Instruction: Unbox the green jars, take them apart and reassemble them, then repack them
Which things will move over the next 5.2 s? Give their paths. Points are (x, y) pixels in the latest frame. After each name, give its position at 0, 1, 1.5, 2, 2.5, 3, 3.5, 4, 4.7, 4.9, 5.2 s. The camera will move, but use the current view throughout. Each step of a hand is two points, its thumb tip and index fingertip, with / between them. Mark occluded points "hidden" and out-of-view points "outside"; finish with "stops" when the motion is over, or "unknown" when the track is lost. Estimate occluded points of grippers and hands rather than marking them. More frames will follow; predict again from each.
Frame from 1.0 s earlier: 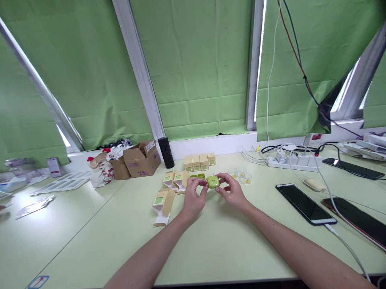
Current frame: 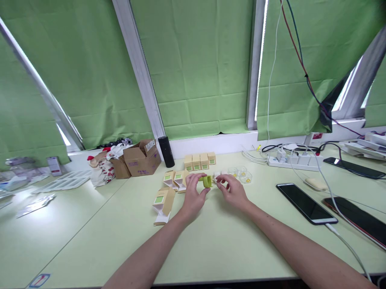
green square jar shell: (207, 182) (204, 179) (202, 179) (206, 182) (209, 183) (210, 184) (211, 184) (213, 187) stops
left hand: (206, 188)/(207, 177) (204, 186)/(200, 176) (202, 186)/(198, 175) (205, 188)/(203, 176) (209, 190)/(206, 178) (210, 190)/(207, 179) (210, 192)/(209, 180) (212, 194)/(213, 182) stops
right hand: (219, 184)/(216, 182) (214, 189)/(213, 190) (220, 195)/(215, 199) (217, 183)/(215, 182) (224, 176)/(221, 182) (220, 180)/(219, 179) (217, 185)/(218, 183) (221, 187)/(214, 187) (221, 187)/(216, 188) (220, 187)/(217, 190) (221, 187)/(218, 191)

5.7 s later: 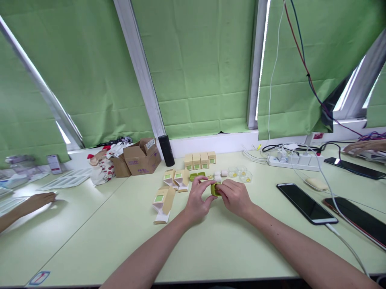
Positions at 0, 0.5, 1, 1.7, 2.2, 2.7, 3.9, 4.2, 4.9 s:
green square jar shell: (214, 189) (214, 189) (213, 185) (215, 183) (214, 185) (213, 185) (214, 184) (215, 184) (218, 182)
left hand: (214, 196)/(216, 183) (214, 195)/(216, 182) (212, 191)/(213, 178) (210, 186)/(211, 184) (210, 186)/(211, 188) (211, 185)/(210, 188) (209, 183)/(208, 187) (208, 182)/(207, 187) (205, 184)/(205, 179)
right hand: (222, 187)/(218, 192) (221, 187)/(217, 191) (221, 190)/(213, 178) (221, 188)/(215, 177) (220, 189)/(214, 179) (220, 189)/(213, 180) (220, 188)/(214, 177) stops

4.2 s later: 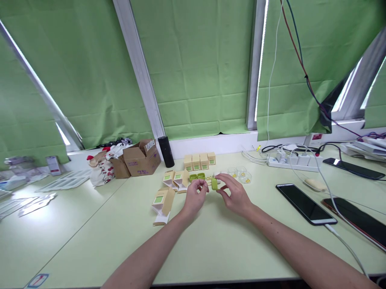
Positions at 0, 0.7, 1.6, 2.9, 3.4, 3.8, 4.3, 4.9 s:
left hand: (207, 183)/(207, 188) (205, 185)/(204, 180) (211, 191)/(212, 180) (211, 190)/(210, 180) (211, 189)/(211, 180) (208, 188)/(211, 178) (208, 185)/(210, 182) (208, 183)/(209, 184)
right hand: (220, 189)/(214, 179) (222, 189)/(214, 177) (219, 190)/(213, 187) (221, 190)/(211, 187) (220, 189)/(211, 186) (221, 187)/(215, 178) stops

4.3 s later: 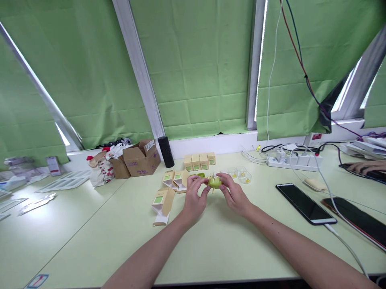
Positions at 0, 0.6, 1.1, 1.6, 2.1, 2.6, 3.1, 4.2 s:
green square jar shell: (215, 183) (214, 183) (213, 184) (214, 185) (207, 182) (204, 179) stops
left hand: (208, 185)/(210, 182) (208, 184)/(209, 184) (212, 189)/(210, 176) (216, 193)/(214, 180) (209, 187)/(205, 177) (207, 184)/(201, 175) (209, 188)/(201, 177) (208, 188)/(199, 178)
right hand: (221, 185)/(216, 176) (217, 191)/(217, 179) (216, 191)/(216, 180) (216, 192)/(215, 182) (225, 182)/(221, 177) (225, 184)/(222, 182) (222, 183)/(216, 179) (221, 177)/(218, 178)

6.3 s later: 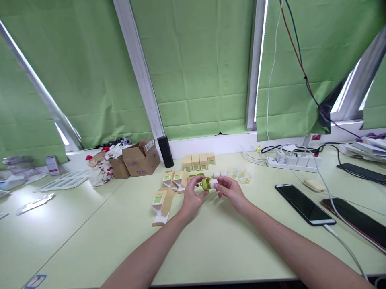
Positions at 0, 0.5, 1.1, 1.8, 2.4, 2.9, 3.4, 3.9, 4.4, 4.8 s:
left hand: (207, 192)/(206, 179) (209, 193)/(209, 180) (212, 194)/(209, 181) (213, 191)/(210, 176) (211, 186)/(207, 175) stops

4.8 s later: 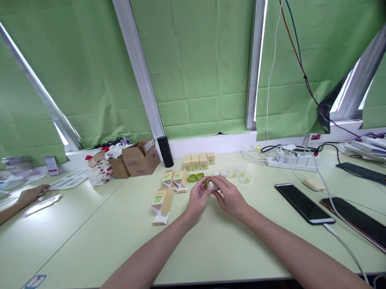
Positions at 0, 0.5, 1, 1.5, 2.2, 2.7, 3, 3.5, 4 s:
left hand: (213, 186)/(211, 178) (214, 187)/(212, 179) (214, 187)/(212, 180) (214, 187)/(212, 179) (214, 188)/(211, 178) (208, 183)/(207, 177) (206, 183)/(203, 175) (208, 189)/(213, 179) (214, 191)/(213, 179)
right hand: (215, 189)/(209, 179) (216, 190)/(208, 183) (216, 189)/(208, 183) (216, 189)/(207, 184) (216, 191)/(210, 180) (216, 188)/(215, 178) (216, 184)/(215, 177) (217, 178)/(214, 182) (219, 177)/(217, 188)

